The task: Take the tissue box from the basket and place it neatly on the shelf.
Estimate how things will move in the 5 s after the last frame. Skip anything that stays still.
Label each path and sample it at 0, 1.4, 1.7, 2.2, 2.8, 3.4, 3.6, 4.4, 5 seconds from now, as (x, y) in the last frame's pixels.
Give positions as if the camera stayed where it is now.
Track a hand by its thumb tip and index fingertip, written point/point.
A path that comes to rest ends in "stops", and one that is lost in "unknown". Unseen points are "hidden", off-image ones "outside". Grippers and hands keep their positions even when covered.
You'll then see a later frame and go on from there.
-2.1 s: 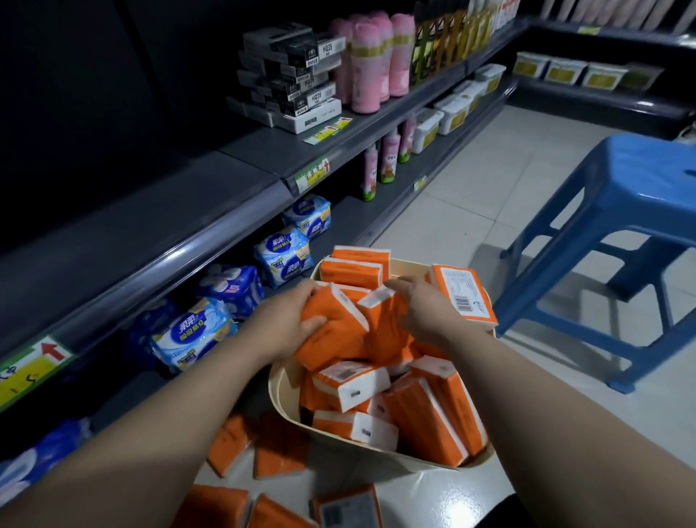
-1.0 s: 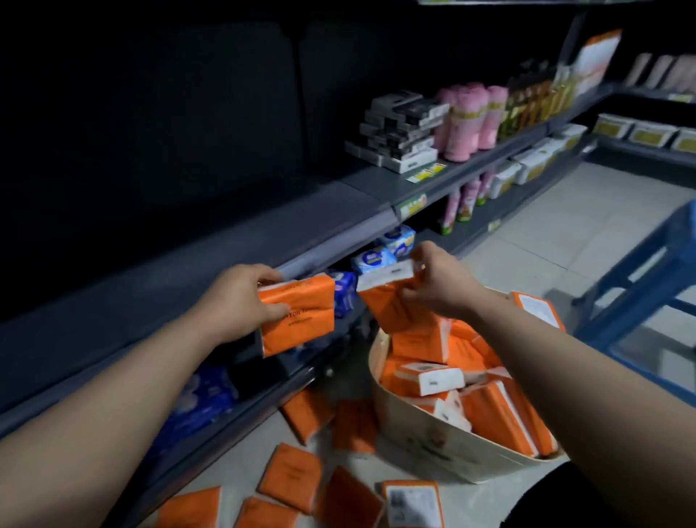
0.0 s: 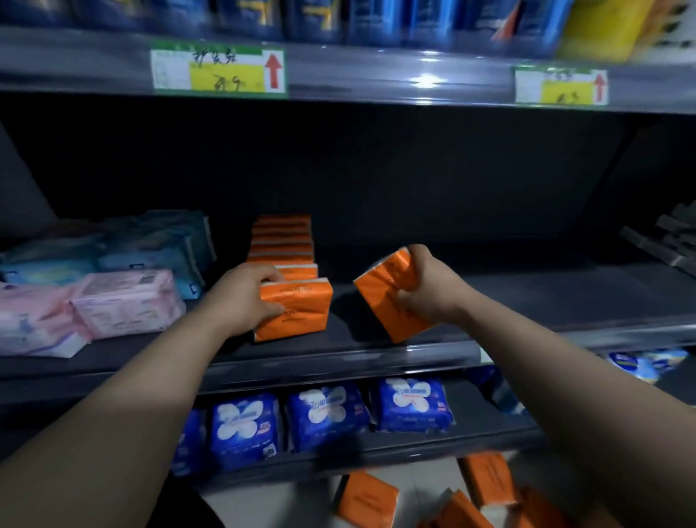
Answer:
orange tissue pack: (294, 309) (271, 291) stops
orange tissue pack: (393, 294) (271, 322) (272, 325) (280, 325) stops
left hand: (284, 310)/(287, 284) (216, 282)/(214, 266) (228, 279)/(226, 266) (330, 275)/(328, 261) (583, 349)/(581, 331) outside outside outside outside
right hand: (392, 291)/(403, 251) (261, 315)/(258, 289) (264, 321)/(268, 273) (377, 298)/(379, 260) (676, 406)/(669, 364) outside outside outside outside

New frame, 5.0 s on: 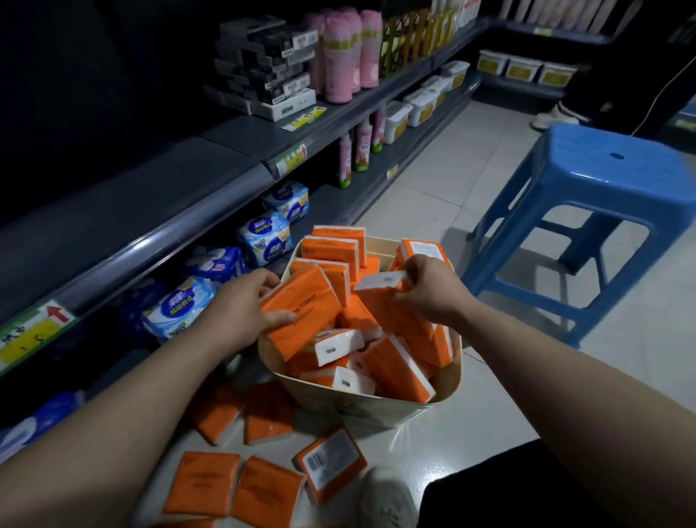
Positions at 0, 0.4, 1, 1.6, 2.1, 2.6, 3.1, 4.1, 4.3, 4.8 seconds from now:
orange tissue pack: (301, 311) (191, 307) outside outside outside outside outside stops
orange tissue pack: (391, 304) (294, 284) outside outside outside outside outside outside stops
left hand: (296, 317)/(281, 286) (184, 305)/(165, 286) outside outside unknown
right hand: (392, 294)/(398, 276) (307, 251)/(304, 237) outside outside outside outside outside outside (171, 271)/(149, 232) (376, 281)/(360, 251)

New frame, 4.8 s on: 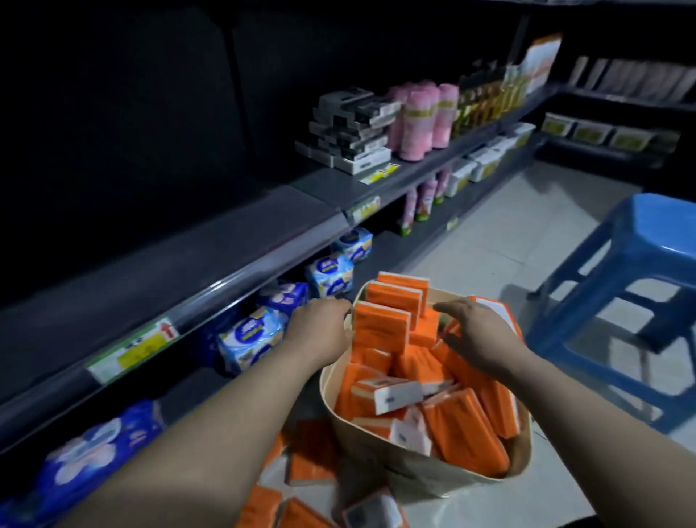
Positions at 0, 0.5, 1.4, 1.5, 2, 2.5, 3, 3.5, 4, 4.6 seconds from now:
orange tissue pack: (382, 326) (391, 327) (389, 317) (386, 317) (352, 302) (295, 281) (15, 283) outside outside outside
orange tissue pack: (497, 314) (497, 314) (489, 318) (487, 318) (458, 278) (413, 284) (177, 255) outside outside outside
left hand: (356, 328)/(352, 312) (382, 328)/(386, 308) (383, 318)/(377, 297) (379, 318)/(374, 298) (345, 302)/(338, 284) (288, 279)/(280, 257) outside outside outside outside
right hand: (446, 336)/(430, 304) (470, 331)/(456, 303) (460, 340)/(483, 307) (462, 344)/(483, 309) (486, 263)/(454, 274) (430, 284)/(404, 283) (191, 262)/(205, 246) outside outside outside

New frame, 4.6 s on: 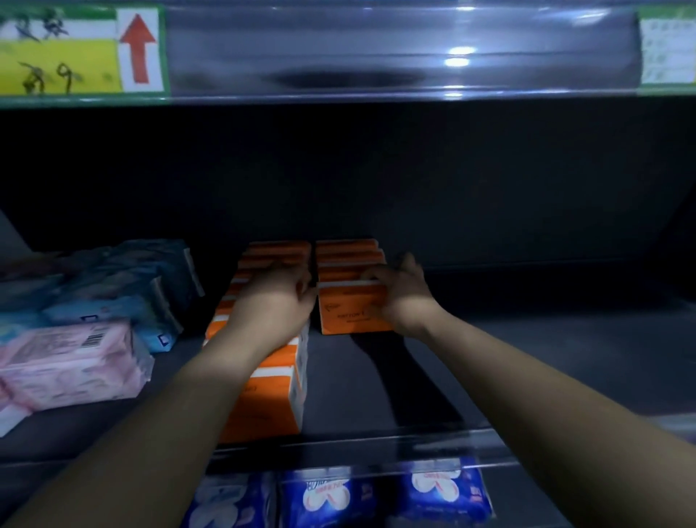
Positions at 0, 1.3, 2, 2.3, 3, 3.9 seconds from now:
orange tissue pack: (355, 307) (358, 292) stops
left hand: (315, 283)/(312, 279) (673, 427)/(652, 382) outside outside outside outside
right hand: (374, 301)/(360, 279) outside outside outside outside outside

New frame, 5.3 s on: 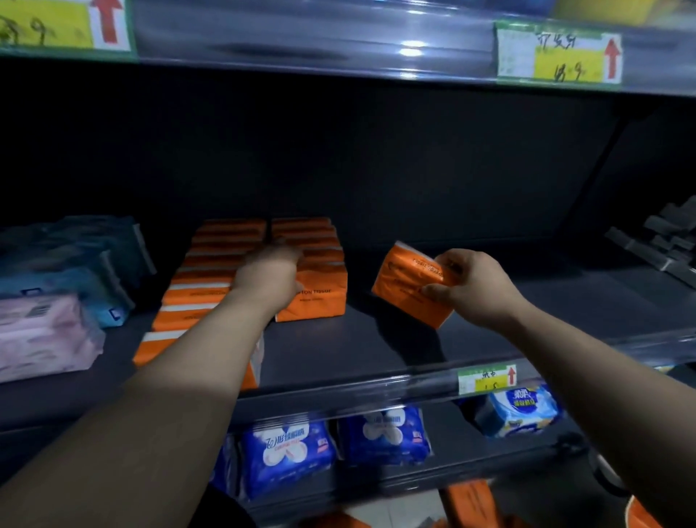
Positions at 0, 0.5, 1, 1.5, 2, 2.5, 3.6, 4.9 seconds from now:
orange tissue pack: (312, 292) (311, 293) (311, 274) stops
orange tissue pack: (415, 285) (392, 292) (315, 312) (307, 306) (316, 295) stops
orange tissue pack: (663, 516) (663, 516) (663, 516) (663, 516) (663, 516) (663, 516) outside (585, 376)
left hand: (304, 284)/(300, 255) (290, 282)/(289, 247) (257, 274)/(259, 264) (276, 269)/(274, 252) (423, 292)/(423, 268) (653, 396)/(640, 374) outside (645, 405)/(643, 372)
right hand: (424, 289)/(431, 275) (405, 299)/(406, 283) (330, 311)/(326, 285) (331, 300)/(337, 260) (509, 320)/(507, 277) outside outside outside

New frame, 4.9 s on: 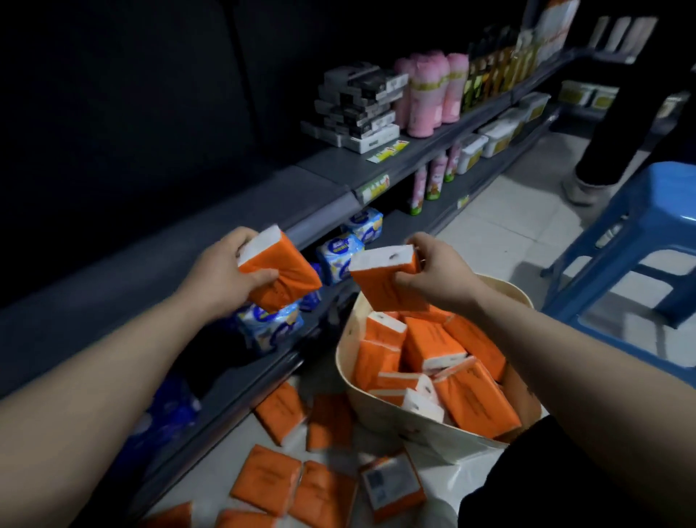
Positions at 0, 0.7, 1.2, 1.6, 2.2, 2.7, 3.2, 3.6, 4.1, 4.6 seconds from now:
orange tissue pack: (278, 268) outside outside outside outside outside outside outside outside outside
orange tissue pack: (388, 277) (69, 271) outside outside outside outside outside outside outside outside
left hand: (277, 275)/(267, 249) outside outside outside outside outside outside outside outside outside
right hand: (395, 276)/(401, 258) (81, 231)/(72, 202) outside outside outside outside outside outside outside outside

